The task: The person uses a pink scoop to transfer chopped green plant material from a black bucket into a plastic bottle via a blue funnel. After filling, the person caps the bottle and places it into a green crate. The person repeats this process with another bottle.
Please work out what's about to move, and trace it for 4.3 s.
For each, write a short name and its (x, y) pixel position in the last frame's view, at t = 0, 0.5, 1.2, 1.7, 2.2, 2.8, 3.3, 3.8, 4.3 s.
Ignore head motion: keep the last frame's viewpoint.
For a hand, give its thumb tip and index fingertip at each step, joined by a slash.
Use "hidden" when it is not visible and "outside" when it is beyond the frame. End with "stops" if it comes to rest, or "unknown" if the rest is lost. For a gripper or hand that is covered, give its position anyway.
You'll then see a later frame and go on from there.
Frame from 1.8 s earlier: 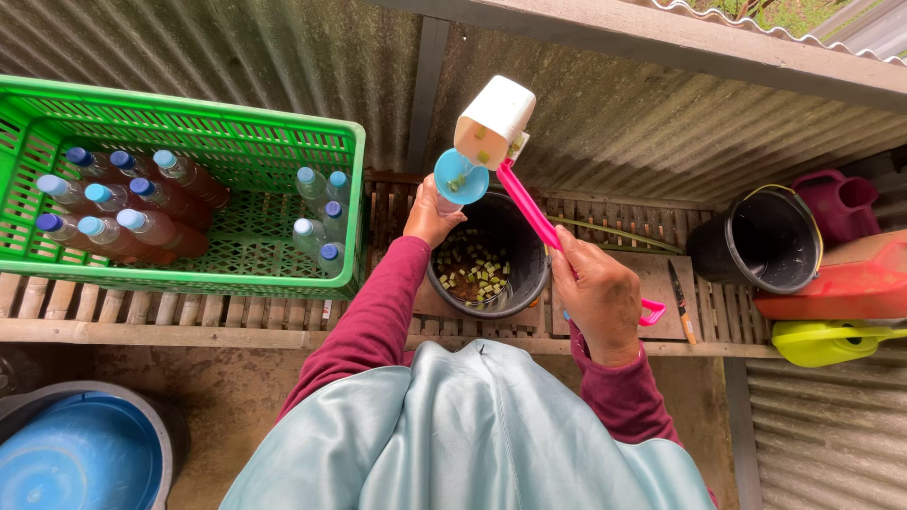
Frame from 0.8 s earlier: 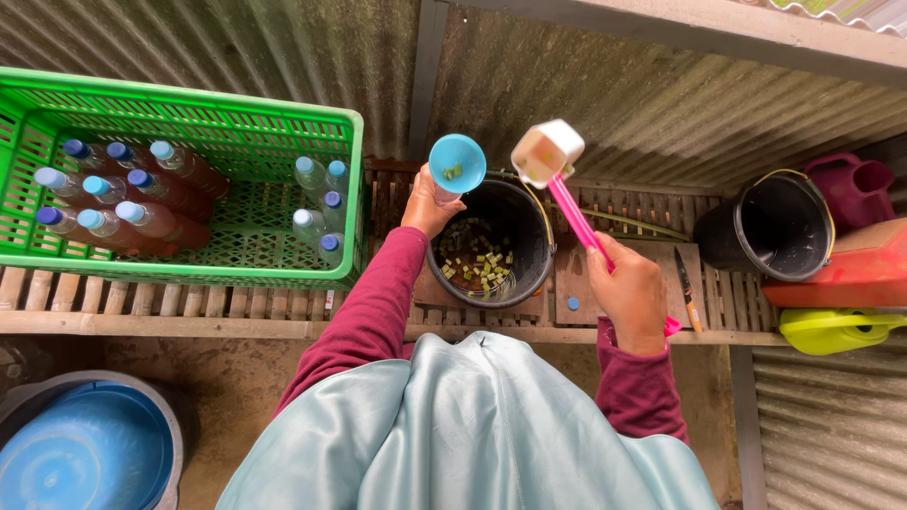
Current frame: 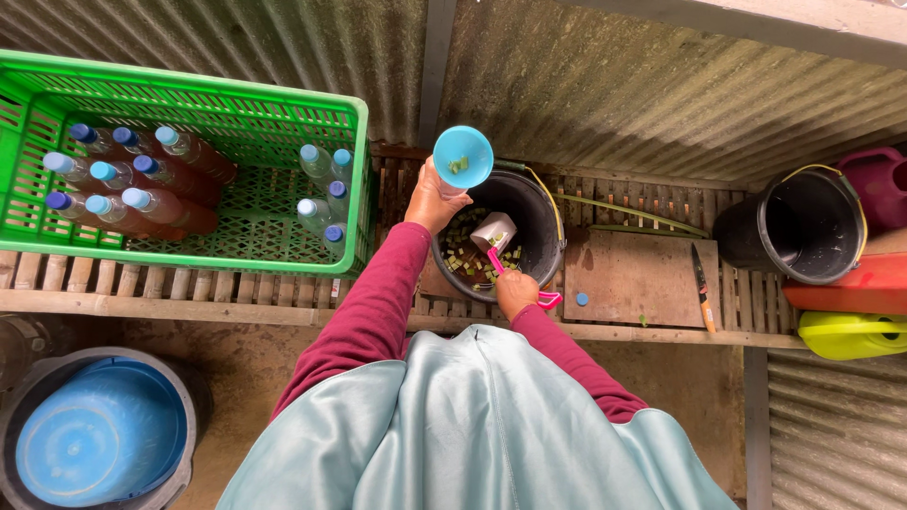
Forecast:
white scoop with pink handle: (495, 256) (494, 261) (581, 182) (529, 168) (520, 175) (520, 175) (571, 186) (509, 265) (501, 258)
right hand: (503, 274)/(505, 273) (514, 282)/(511, 280) (619, 254)/(627, 233) (572, 242)/(579, 218) (560, 248)/(566, 223) (562, 250)/(568, 224) (607, 256)/(614, 234) (531, 284)/(531, 286) (510, 276)/(511, 276)

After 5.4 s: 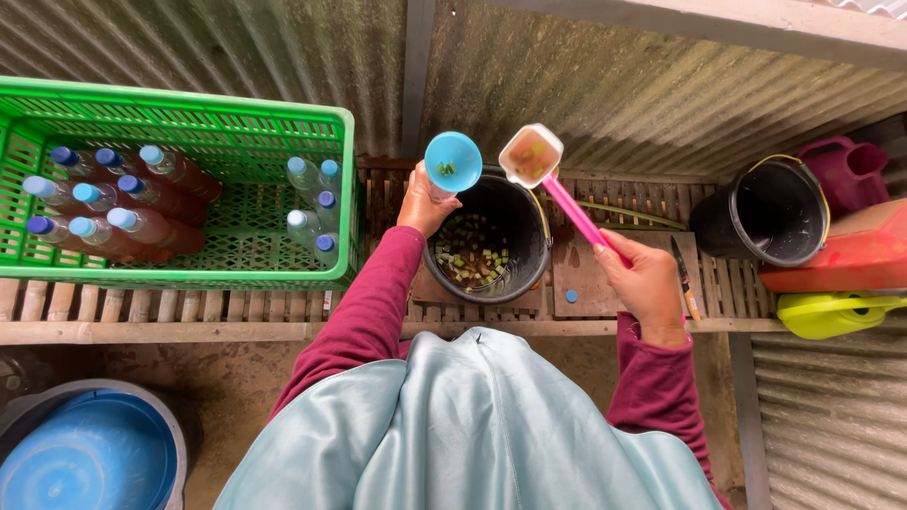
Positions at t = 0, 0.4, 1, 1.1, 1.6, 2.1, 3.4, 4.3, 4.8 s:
white scoop with pink handle: (558, 191) (530, 160) (509, 164) (509, 162) (506, 162) (506, 163) (510, 161) (539, 175) (491, 258)
right hand: (599, 249)/(601, 229) (574, 229)/(581, 205) (554, 231)/(557, 211) (556, 232)/(559, 211) (551, 232)/(554, 210) (552, 234)/(556, 212) (558, 236)/(562, 211) (577, 246)/(583, 223) (511, 276)/(514, 278)

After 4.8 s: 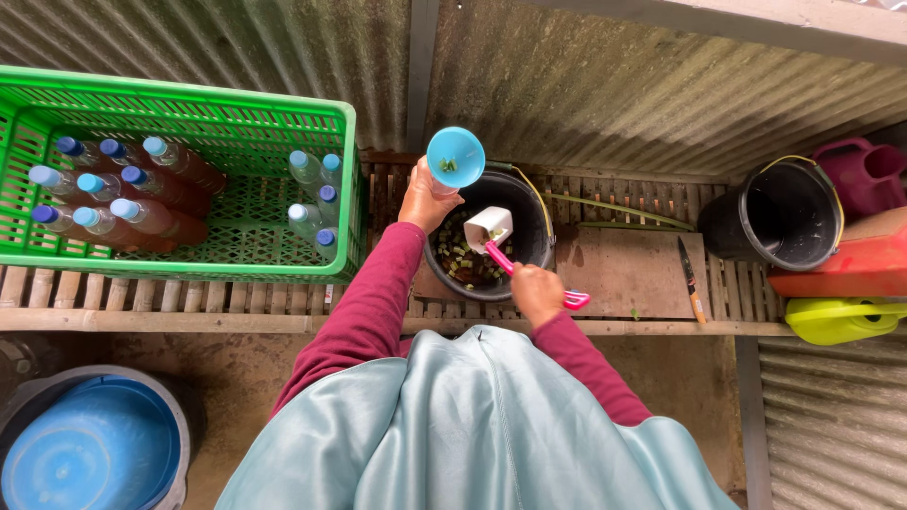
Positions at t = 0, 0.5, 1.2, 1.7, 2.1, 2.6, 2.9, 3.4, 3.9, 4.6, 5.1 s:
white scoop with pink handle: (496, 252) (484, 252) (507, 252) (557, 176) (520, 166) (514, 165) (509, 164) (498, 169) (503, 168) (549, 173) (502, 263)
right hand: (516, 270)/(519, 272) (494, 270)/(495, 269) (534, 275)/(532, 266) (597, 252)/(603, 228) (560, 242)/(567, 218) (556, 241)/(560, 220) (553, 241)/(557, 219) (542, 244)/(545, 220) (545, 244)/(550, 220) (586, 249)/(592, 224) (523, 281)/(525, 284)

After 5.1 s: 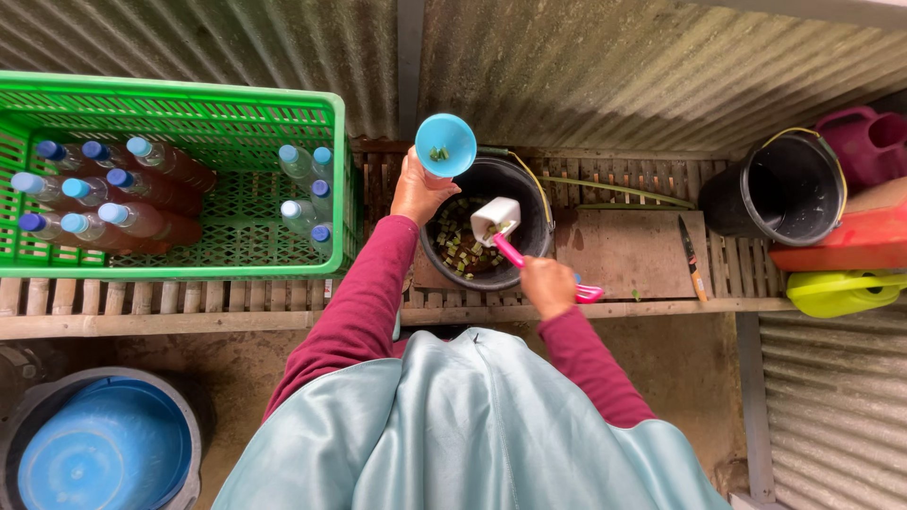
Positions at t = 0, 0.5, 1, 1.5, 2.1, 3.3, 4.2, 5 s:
white scoop with pink handle: (505, 245) (482, 249) (485, 240) (461, 247) stops
blue funnel: (445, 146) (446, 151) (447, 153) (458, 144) (501, 212) (499, 230) (578, 237) (561, 232)
clear plastic bottle: (435, 178) (436, 181) (436, 182) (438, 176) (448, 179) (443, 173) (555, 181) (568, 184)
left hand: (457, 192)/(432, 142) (459, 192)/(426, 135) (461, 192)/(428, 143) (466, 194)/(426, 142) (467, 200)/(443, 157) (468, 195)/(447, 153) (577, 202)/(565, 161) (590, 205)/(575, 162)
right hand: (527, 263)/(528, 266) (491, 266)/(491, 267) (479, 230)/(486, 218) (467, 176)/(467, 165) (518, 212)/(517, 207) (513, 227)/(516, 228) (596, 239)/(596, 232) (577, 229)/(577, 228)

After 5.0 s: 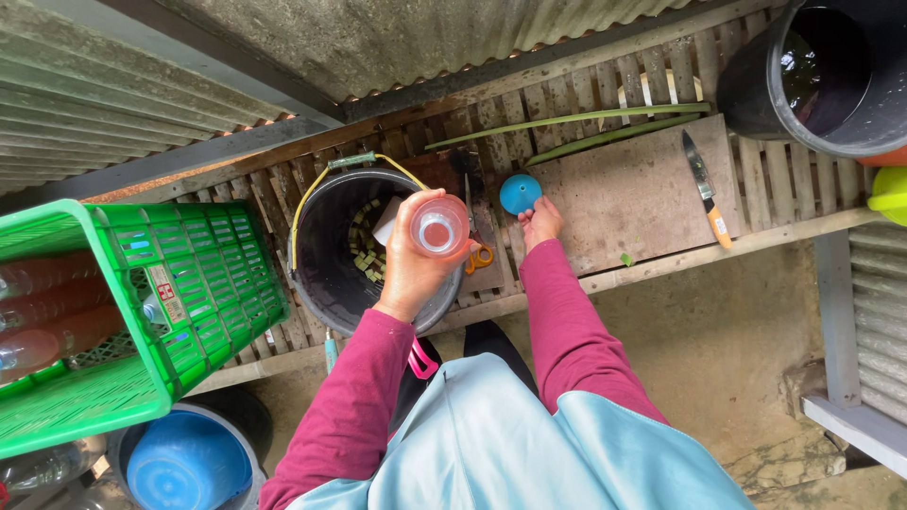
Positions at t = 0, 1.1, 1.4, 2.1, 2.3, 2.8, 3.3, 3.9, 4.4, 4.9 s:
clear plastic bottle: (437, 228) (446, 231) (456, 226) (456, 216) (456, 216) (458, 215) (449, 215) (336, 254) (59, 360) (4, 370)
small blue bottle cap: hidden hidden (531, 204) (412, 276) (417, 269) (437, 248) (413, 270) (206, 388) outside outside
left hand: (478, 245)/(439, 193) (478, 254)/(438, 203) (480, 252)/(441, 201) (481, 251)/(446, 198) (481, 250)/(446, 198) (486, 247)/(442, 199) (474, 248)/(434, 200) (349, 294)/(281, 244) (133, 363)/(2, 343) (113, 334)/(21, 330)
right hand: (538, 190)/(541, 184) (526, 264)/(525, 253) (526, 203)/(528, 179) (461, 269)/(427, 261) (462, 264)/(433, 255) (425, 233)/(460, 219) (435, 266)/(426, 240) (242, 370)/(199, 350) outside outside

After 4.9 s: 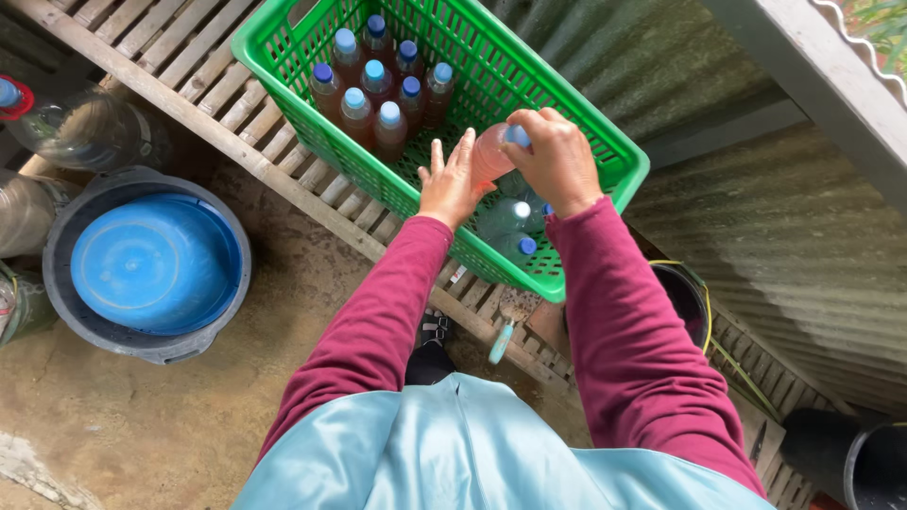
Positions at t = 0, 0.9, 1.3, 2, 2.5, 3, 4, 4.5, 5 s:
clear plastic bottle: (493, 153) (456, 128) (452, 124) (465, 120) stops
small blue bottle cap: (517, 136) (463, 113) (458, 107) (476, 101) stops
clear plastic bottle with pale blue cap: (505, 218) (505, 218) (505, 218) (505, 218) (502, 215) (667, 192) (674, 318) (674, 311) (670, 310)
left hand: (493, 191)/(470, 127) (417, 172)/(433, 116) (410, 184)/(434, 125) (457, 200)/(463, 128) (481, 232)/(496, 161) (649, 236)/(687, 146) (677, 344)/(691, 293) (677, 331)/(692, 295) (679, 341)/(691, 295)
right hand: (504, 150)/(512, 124) (465, 122)/(459, 100) (463, 117)/(451, 90) (526, 216)/(519, 184) (512, 219)/(506, 205) (681, 216)/(719, 188) (710, 338)/(719, 315) (699, 332)/(711, 313) (697, 334)/(693, 317)

